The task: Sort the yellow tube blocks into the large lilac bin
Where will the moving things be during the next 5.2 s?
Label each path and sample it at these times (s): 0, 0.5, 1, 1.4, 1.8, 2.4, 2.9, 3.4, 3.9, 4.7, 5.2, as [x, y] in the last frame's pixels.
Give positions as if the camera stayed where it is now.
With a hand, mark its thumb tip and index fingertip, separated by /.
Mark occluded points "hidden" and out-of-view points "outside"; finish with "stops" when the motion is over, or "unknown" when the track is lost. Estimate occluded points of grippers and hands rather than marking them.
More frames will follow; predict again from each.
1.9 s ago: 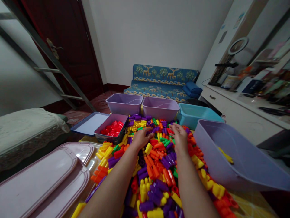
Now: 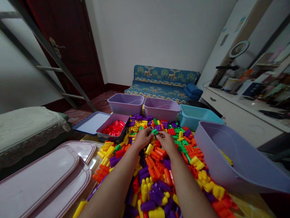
pile of colorful tube blocks: [156, 167] [156, 167] [156, 167] [156, 167] [156, 167] [156, 167] [156, 167] [156, 167] [156, 167] [160, 173] [157, 159]
green tube block: [155, 132] [154, 134] [153, 136] [157, 134] [175, 120] [181, 113] hidden hidden hidden hidden hidden
left hand: [153, 134]/[153, 134] [152, 134]/[153, 137] [153, 134]/[155, 132] [155, 134]/[156, 133] [154, 134]/[155, 133] [153, 132]/[154, 127] [153, 132]/[153, 127] [152, 130]/[154, 128] [153, 131]/[155, 130] outside outside/[146, 213]
right hand: [157, 136]/[156, 134] [158, 136]/[156, 128] [155, 136]/[154, 135] [156, 137]/[156, 133] [176, 121]/[179, 120] [182, 116]/[185, 113] [157, 137]/[155, 135] [160, 143]/[159, 137] outside/[149, 178] outside [158, 200]/[150, 199]

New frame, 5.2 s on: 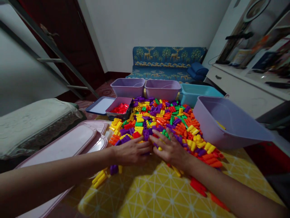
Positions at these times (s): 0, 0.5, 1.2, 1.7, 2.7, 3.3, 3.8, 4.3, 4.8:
pile of colorful tube blocks: [159, 130] [160, 129] [164, 131] [166, 131] [166, 133] [167, 131] [167, 131] [164, 132] [165, 133]
left hand: [146, 162]/[151, 159] [137, 121]/[140, 118] [116, 133]/[118, 122] [122, 142]/[129, 126] [118, 124]/[115, 118] [121, 142]/[133, 129] [138, 126]/[146, 120] [152, 118]/[152, 112] [155, 123]/[153, 113]
right hand: [159, 152]/[153, 152] [144, 133]/[141, 129] [131, 153]/[129, 150] [135, 160]/[135, 145] [148, 138]/[148, 128] [134, 147]/[132, 133] [145, 131]/[141, 127] [194, 160]/[198, 145] [182, 156]/[191, 140]

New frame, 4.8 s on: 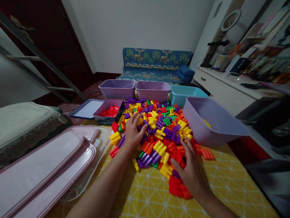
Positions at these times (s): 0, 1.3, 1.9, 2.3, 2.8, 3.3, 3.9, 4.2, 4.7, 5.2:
pile of colorful tube blocks: [156, 134] [149, 129] [152, 131] [150, 129] [146, 131] [149, 131] [151, 134] stops
yellow tube block: hidden hidden hidden hidden hidden hidden [162, 114] [159, 115] [169, 104] hidden
left hand: [146, 125]/[144, 115] [140, 123]/[138, 116] [140, 123]/[138, 116] [139, 123]/[138, 116] [139, 122]/[138, 115] [138, 122]/[137, 114] [140, 111]/[141, 109] stops
right hand: [174, 157]/[181, 140] [154, 134]/[149, 129] [196, 160]/[203, 149] [156, 129]/[161, 117] [152, 119]/[153, 113] [163, 115]/[162, 110] [162, 116]/[162, 112] [158, 117]/[157, 114] [175, 103]/[173, 103] [166, 109]/[165, 106]

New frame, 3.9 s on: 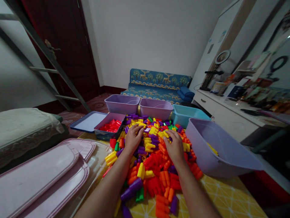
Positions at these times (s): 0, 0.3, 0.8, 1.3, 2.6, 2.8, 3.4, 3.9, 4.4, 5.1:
yellow tube block: [165, 134] [162, 135] [173, 125] hidden hidden hidden hidden hidden hidden hidden
yellow tube block: hidden hidden hidden hidden hidden hidden [157, 133] [153, 135] [207, 126] hidden
left hand: [143, 128]/[144, 126] [143, 129]/[144, 128] [143, 130]/[144, 128] [143, 130]/[144, 128] [155, 141]/[156, 138] [155, 141]/[156, 138] [153, 138]/[153, 135] [151, 137]/[151, 134] [150, 137]/[151, 137] [150, 137]/[151, 137]
right hand: [165, 136]/[165, 132] [161, 136]/[160, 134] [179, 124]/[177, 124] [169, 130]/[169, 127] [203, 128]/[201, 125] [201, 127]/[197, 124] [158, 133]/[157, 130] [153, 137]/[152, 135] [204, 126]/[201, 123] [180, 126]/[182, 121]

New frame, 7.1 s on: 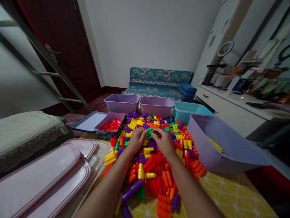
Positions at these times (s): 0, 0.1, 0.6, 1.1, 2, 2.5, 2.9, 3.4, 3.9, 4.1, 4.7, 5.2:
green tube block: [150, 133] [150, 132] [151, 133] [151, 133] [155, 130] [159, 128] [160, 132] [178, 105] hidden hidden hidden hidden
left hand: [148, 130]/[145, 138] [148, 130]/[146, 138] [149, 130]/[147, 138] [149, 131]/[146, 138] [152, 129]/[150, 135] [157, 125]/[158, 121] [157, 127]/[156, 123] [166, 128]/[164, 122] [160, 128]/[163, 123] [159, 128]/[163, 123] [154, 130]/[153, 124] [151, 130]/[155, 123]
right hand: [152, 133]/[151, 130] [152, 133]/[151, 130] [152, 133]/[151, 130] [152, 133]/[151, 130] [156, 133]/[156, 128] [162, 129]/[159, 126] [162, 128]/[160, 129] [176, 107]/[180, 102] [169, 125]/[170, 121] [166, 128]/[166, 122] [159, 127]/[158, 124] [155, 128]/[156, 124]

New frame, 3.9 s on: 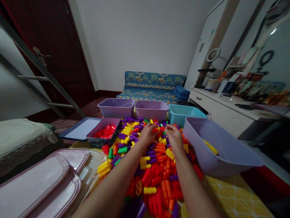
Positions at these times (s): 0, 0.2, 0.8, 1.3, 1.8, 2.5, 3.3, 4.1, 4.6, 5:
yellow tube block: hidden hidden [155, 128] [151, 132] [195, 121] [203, 127] hidden hidden hidden hidden
yellow tube block: hidden hidden hidden hidden [155, 138] [155, 138] [155, 138] [151, 136] [149, 134] [148, 133]
left hand: [156, 133]/[159, 127] [155, 132]/[159, 127] [150, 135]/[149, 129] [147, 136]/[151, 128] [149, 134]/[150, 133] [149, 135]/[150, 135] [148, 136]/[151, 136] [153, 140]/[155, 132] [146, 136]/[151, 131] [144, 134]/[147, 133]
right hand: [165, 129]/[166, 125] [162, 132]/[162, 126] [156, 131]/[154, 128] [151, 134]/[152, 129] [191, 121]/[189, 121] [203, 129]/[197, 123] [160, 140]/[162, 140] [154, 131]/[154, 130] [150, 131]/[149, 131] [148, 133]/[147, 131]

